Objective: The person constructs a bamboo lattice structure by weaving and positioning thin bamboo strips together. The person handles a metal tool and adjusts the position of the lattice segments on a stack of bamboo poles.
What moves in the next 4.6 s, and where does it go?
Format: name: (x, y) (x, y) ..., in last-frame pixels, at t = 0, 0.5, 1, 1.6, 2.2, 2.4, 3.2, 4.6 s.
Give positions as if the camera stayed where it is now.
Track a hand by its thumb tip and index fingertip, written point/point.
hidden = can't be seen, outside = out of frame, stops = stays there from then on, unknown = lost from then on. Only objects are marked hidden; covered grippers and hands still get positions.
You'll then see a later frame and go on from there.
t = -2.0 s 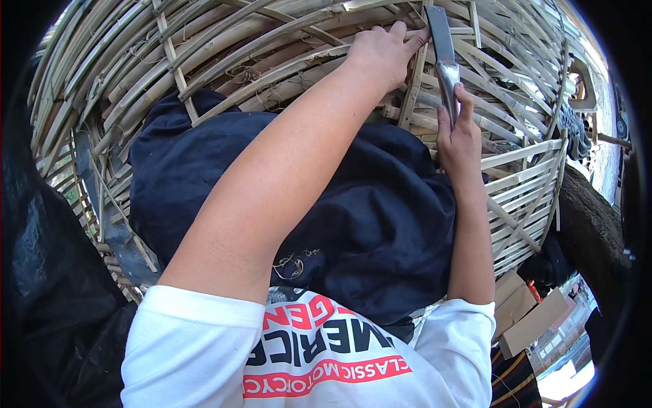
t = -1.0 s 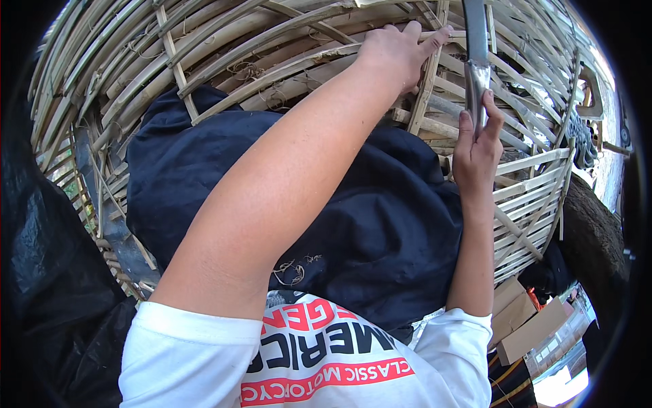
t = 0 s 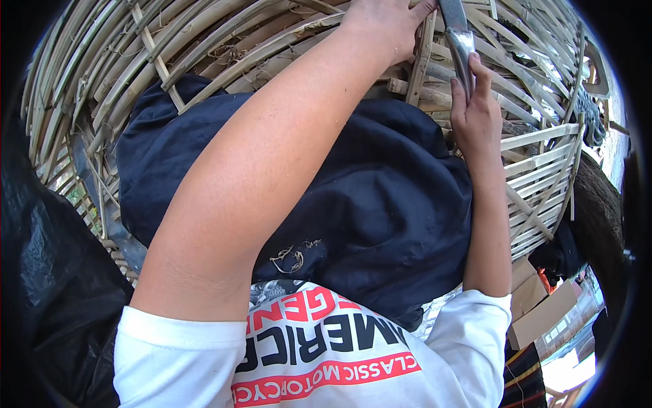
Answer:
metal knife with tubular handle: (459, 39) (453, 38) (469, 42) (453, 35) (482, 38) (471, 35) (504, 11) (490, 8)
bamboo lattice panel: (290, 10) (290, 11) (295, 9) (283, 16) (289, 17) (291, 13) outside outside
left hand: (402, 48)/outside (395, 44)/outside (403, 43)/(421, 5) (401, 35)/outside (404, 40)/(429, 7) (400, 35)/outside (411, 34)/(418, 0) (409, 21)/outside
right hand: (458, 84)/(472, 62) (454, 83)/(466, 60) (465, 90)/(482, 67) (456, 85)/(467, 61) (471, 86)/(491, 65) (466, 87)/(484, 62) (449, 23)/(489, 36) (475, 38)/(493, 31)

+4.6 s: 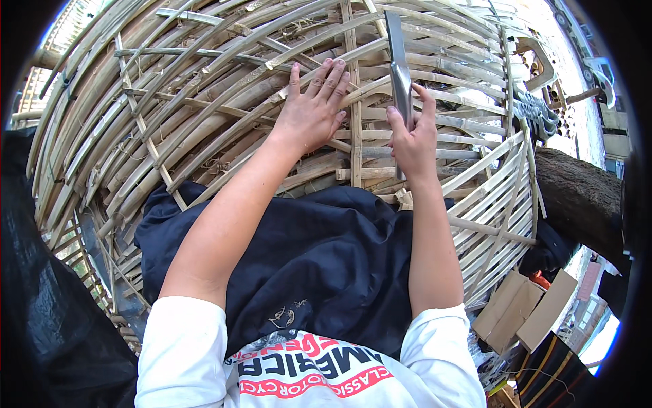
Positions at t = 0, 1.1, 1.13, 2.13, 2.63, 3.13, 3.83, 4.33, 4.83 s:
metal knife with tubular handle: (400, 75) (392, 142) (393, 138) (391, 141) (395, 140) (396, 133) (388, 59) (402, 115) (401, 134)
bamboo lattice panel: (263, 63) (247, 75) (247, 76) (247, 91) (248, 98) (252, 96) (255, 79) stops
left hand: (343, 111)/(347, 73) (344, 112)/(343, 74) (344, 111)/(343, 73) (358, 145)/(345, 73) (355, 146)/(344, 74) (355, 143)/(344, 74) (353, 145)/(345, 72) (350, 140)/(347, 71) (349, 141)/(347, 72)
right hand: (391, 110)/(408, 94) (398, 177)/(400, 149) (398, 177)/(402, 150) (401, 177)/(405, 150) (404, 176)/(405, 147) (393, 169)/(408, 142) (362, 94)/(389, 86) (403, 146)/(415, 112) (403, 167)/(406, 136)

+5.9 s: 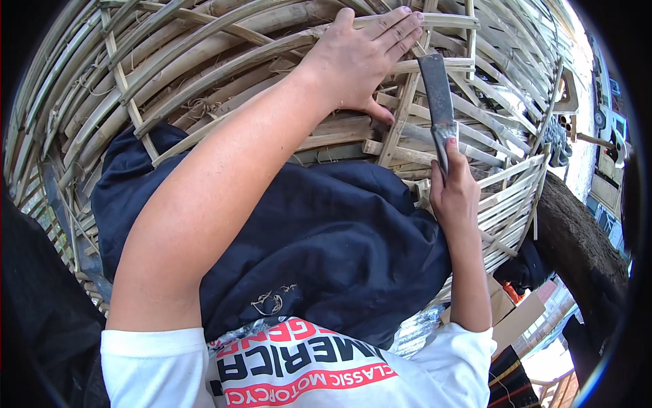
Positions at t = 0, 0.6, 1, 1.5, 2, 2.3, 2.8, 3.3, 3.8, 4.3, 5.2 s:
metal knife with tubular handle: (444, 131) (441, 127) (446, 132) (471, 141) (445, 133) (458, 140) (466, 143) (446, 131) (483, 153) (443, 239) (431, 215)
bamboo lattice panel: (277, 18) (277, 21) (278, 21) (289, 24) (281, 5) (284, 6) (289, 8) (283, 3) (286, 3) outside outside
left hand: (387, 113)/(419, 34) (392, 130)/(420, 42) (391, 123)/(422, 39) stops
right hand: (444, 174)/(456, 143) (440, 170)/(454, 139) (441, 173)/(456, 145) (444, 177)/(464, 151) (440, 169)/(456, 140) (446, 172)/(466, 147) (451, 173)/(472, 149) (440, 167)/(457, 141) (463, 195)/(492, 169) (406, 259)/(450, 232) (401, 230)/(433, 210)

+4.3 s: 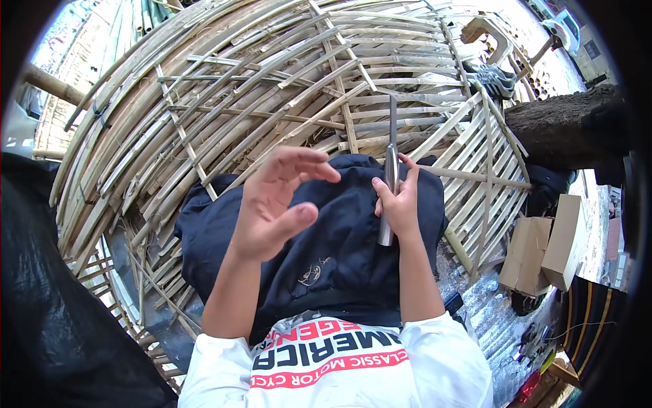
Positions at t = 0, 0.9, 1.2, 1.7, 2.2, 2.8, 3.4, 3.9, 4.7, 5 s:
metal knife with tubular handle: (392, 158) (387, 157) (377, 156) (381, 103) (377, 92) (387, 67) (360, 76) (353, 89) (376, 128) (367, 150)
bamboo lattice panel: (263, 90) (263, 90) (263, 90) (266, 81) (265, 84) (271, 63) (240, 58) (235, 48) (242, 70) (253, 81)
left hand: (314, 212)/(319, 147) outside (161, 396)/outside (201, 284)/(204, 281) (194, 282)/(200, 287) (190, 281)/(197, 285) (194, 278)/(197, 283) (226, 188)/(193, 169) (282, 145)/(287, 126) (308, 141)/(304, 145)
right hand: (375, 179)/(399, 155) (372, 175)/(391, 158) (364, 177)/(373, 164) (356, 108)/(372, 109) (352, 94)/(365, 95) (347, 90)/(360, 70) (315, 134)/(326, 90) (308, 160)/(315, 110) (346, 149)/(352, 130) (359, 144)/(353, 144)

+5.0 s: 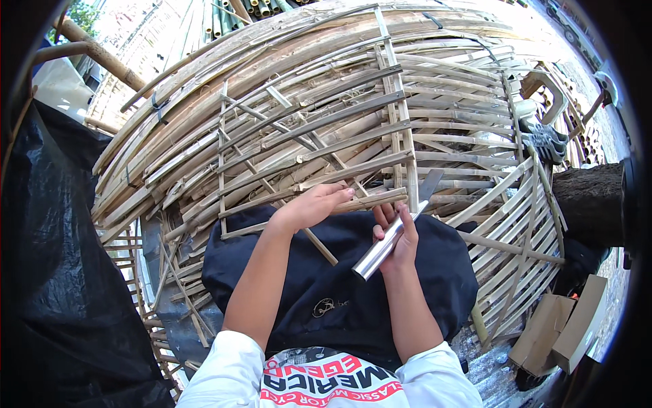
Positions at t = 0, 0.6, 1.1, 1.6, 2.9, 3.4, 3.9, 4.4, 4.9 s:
metal knife with tubular handle: (410, 212) (410, 219) (406, 226) (426, 245) (344, 110) (353, 124) (353, 128) (339, 117) (336, 116)
bamboo lattice panel: (311, 128) (301, 141) (284, 140) (210, 160) (218, 115) (212, 122) (204, 129) (199, 129) (202, 119)
left hand: (355, 195)/(351, 195) (280, 172)/(262, 157) (219, 170)/(216, 179) (196, 173)/(201, 183) (162, 185)/(173, 192) (215, 161)/(199, 156) (293, 159)/(286, 148) (290, 164)/(286, 157) (311, 154)/(300, 125)
right hand: (403, 206)/(398, 203) (407, 199)/(397, 201) (409, 204)/(403, 203) (429, 224)/(426, 219) (325, 92)/(329, 98) (333, 114)/(334, 117) (333, 126)/(340, 125) (318, 134)/(334, 128) (316, 134)/(332, 131)

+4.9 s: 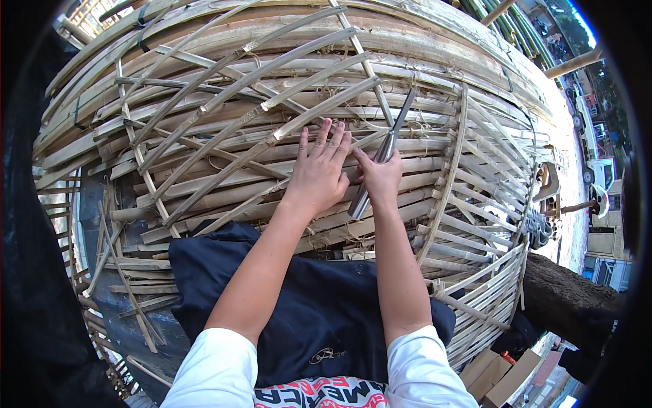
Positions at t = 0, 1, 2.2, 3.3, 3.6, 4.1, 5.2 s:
metal knife with tubular handle: (390, 139) (381, 192) (384, 190) (398, 190) (409, 185) (394, 136) (392, 128)
right hand: (356, 148)/(375, 152) (379, 211)/(385, 190) (384, 209)/(393, 185) (392, 205)/(407, 181) (390, 201)/(401, 194) (375, 153)/(378, 138) (367, 138)/(379, 138)

